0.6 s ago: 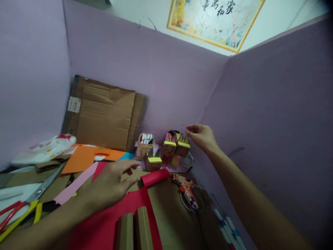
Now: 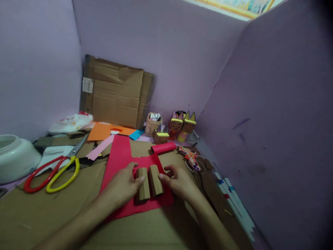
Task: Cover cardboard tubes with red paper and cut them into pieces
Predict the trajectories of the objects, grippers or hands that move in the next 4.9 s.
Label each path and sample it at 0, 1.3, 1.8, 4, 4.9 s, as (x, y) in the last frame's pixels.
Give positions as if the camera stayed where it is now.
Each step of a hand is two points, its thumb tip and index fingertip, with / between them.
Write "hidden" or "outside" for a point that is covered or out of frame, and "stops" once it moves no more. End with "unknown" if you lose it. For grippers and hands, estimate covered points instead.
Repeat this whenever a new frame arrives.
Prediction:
brown cardboard tube: (143, 184) (119, 159) (116, 163) (137, 131) (137, 131)
brown cardboard tube: (155, 181) (136, 192) (157, 194) hidden (114, 168)
thin red paper strip: hidden hidden hidden (141, 202) (115, 224)
left hand: (143, 174)/(139, 166) (122, 160)/(113, 151) (114, 171)/(113, 163) unknown
right hand: (158, 175)/(161, 171) (151, 203)/(139, 174) (165, 202)/(155, 185) (143, 191)/(148, 226) (114, 234)/(128, 199)

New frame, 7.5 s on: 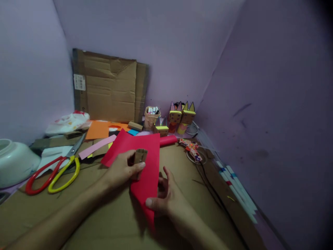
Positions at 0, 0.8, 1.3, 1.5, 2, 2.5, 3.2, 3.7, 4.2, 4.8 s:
brown cardboard tube: (138, 164) (146, 196) (145, 205) (141, 208) (142, 212) (142, 208) (140, 213) (141, 214) (143, 220) (140, 221)
left hand: (146, 164)/(140, 164) (146, 200)/(150, 191) (136, 209)/(140, 174) (129, 183)/(138, 167) (134, 209)/(141, 193) (133, 213)/(143, 199) (128, 214)/(142, 204) (128, 221)/(145, 206) (131, 219)/(143, 211) (106, 171)/(119, 178)
right hand: (145, 200)/(162, 166) (168, 176)/(164, 170) (148, 220)/(145, 199) (147, 217)/(144, 207) (147, 221)/(146, 212) (170, 220)/(159, 186) (168, 218)/(158, 187) (169, 218)/(156, 190) (149, 244)/(147, 205) (147, 233)/(142, 219)

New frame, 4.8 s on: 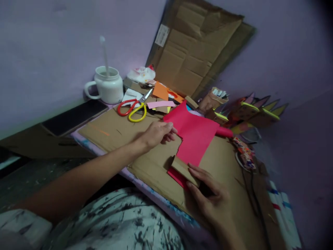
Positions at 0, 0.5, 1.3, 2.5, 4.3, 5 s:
red paper sheet: (193, 135) (193, 135) (189, 138) hidden (190, 159) (192, 154)
brown cardboard tube: (185, 172) (185, 173) (234, 147) (270, 201) (201, 200) (189, 166)
left hand: (173, 123)/(177, 134) (173, 128)/(176, 138) (176, 113)/(172, 111) unknown
right hand: (189, 181)/(188, 171) (189, 181)/(187, 170) (245, 151)/(241, 146) (290, 216)/(275, 197) (206, 218)/(208, 198) (193, 174)/(195, 163)

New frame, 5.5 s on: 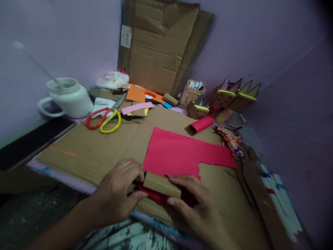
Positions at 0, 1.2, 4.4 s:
brown cardboard tube: (162, 185) (153, 193) hidden
left hand: (141, 185)/(141, 184) (134, 193)/(143, 183) unknown
right hand: (168, 198)/(169, 180) (162, 223)/(159, 182) (164, 100)/(165, 96)

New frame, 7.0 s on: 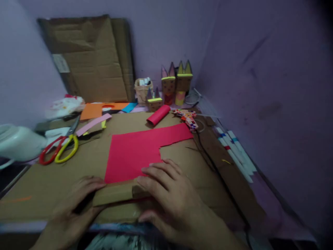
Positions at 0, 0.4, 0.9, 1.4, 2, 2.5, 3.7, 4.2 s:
brown cardboard tube: (143, 189) (135, 192) (139, 192) (141, 195) (131, 191) (134, 179) (139, 179) (139, 178)
brown cardboard tube: (114, 194) (113, 197) (126, 193) (116, 202) (118, 192) (120, 182) stops
left hand: (98, 202)/(102, 188) (100, 202)/(104, 190) (82, 220)/(90, 193) (91, 229)/(94, 199) (113, 201)/(119, 195) (116, 185)/(123, 187) (114, 189)/(121, 173) (114, 188)/(122, 178)
right hand: (137, 218)/(135, 183) (131, 203)/(125, 186) (137, 201)/(131, 186) (139, 202)/(132, 187) (123, 201)/(126, 182) (123, 192)/(129, 172) (131, 187)/(132, 170) (131, 186)/(131, 173)

